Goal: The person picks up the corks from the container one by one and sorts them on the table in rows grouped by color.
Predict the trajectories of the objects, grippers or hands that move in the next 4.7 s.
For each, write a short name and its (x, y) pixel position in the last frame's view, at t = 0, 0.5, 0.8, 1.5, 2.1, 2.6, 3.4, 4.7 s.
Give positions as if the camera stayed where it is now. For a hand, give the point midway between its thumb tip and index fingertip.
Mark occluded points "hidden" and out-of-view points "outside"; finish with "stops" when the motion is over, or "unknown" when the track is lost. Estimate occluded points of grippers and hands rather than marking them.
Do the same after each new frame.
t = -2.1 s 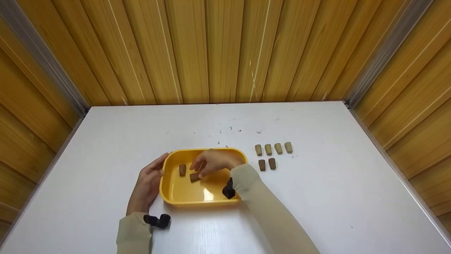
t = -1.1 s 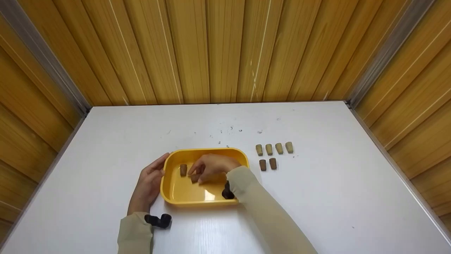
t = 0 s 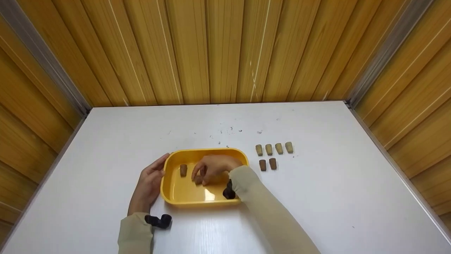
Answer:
dark brown cork: (199, 180) (204, 176) (207, 173) (216, 162) (229, 156) (241, 153) (263, 156) (281, 162)
right hand: (202, 185) (207, 180) (211, 178) (219, 168) (230, 160) (243, 156) (264, 157) (285, 164)

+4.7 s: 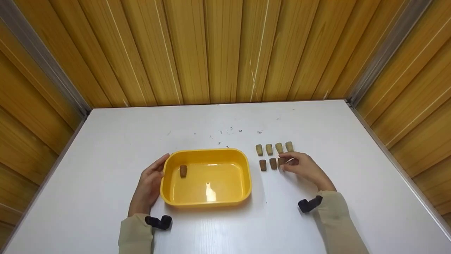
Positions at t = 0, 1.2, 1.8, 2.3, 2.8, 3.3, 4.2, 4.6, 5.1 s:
right hand: (285, 164) (286, 162) (287, 162) (287, 162) (287, 162) (287, 162) (287, 161) (288, 158) (284, 147)

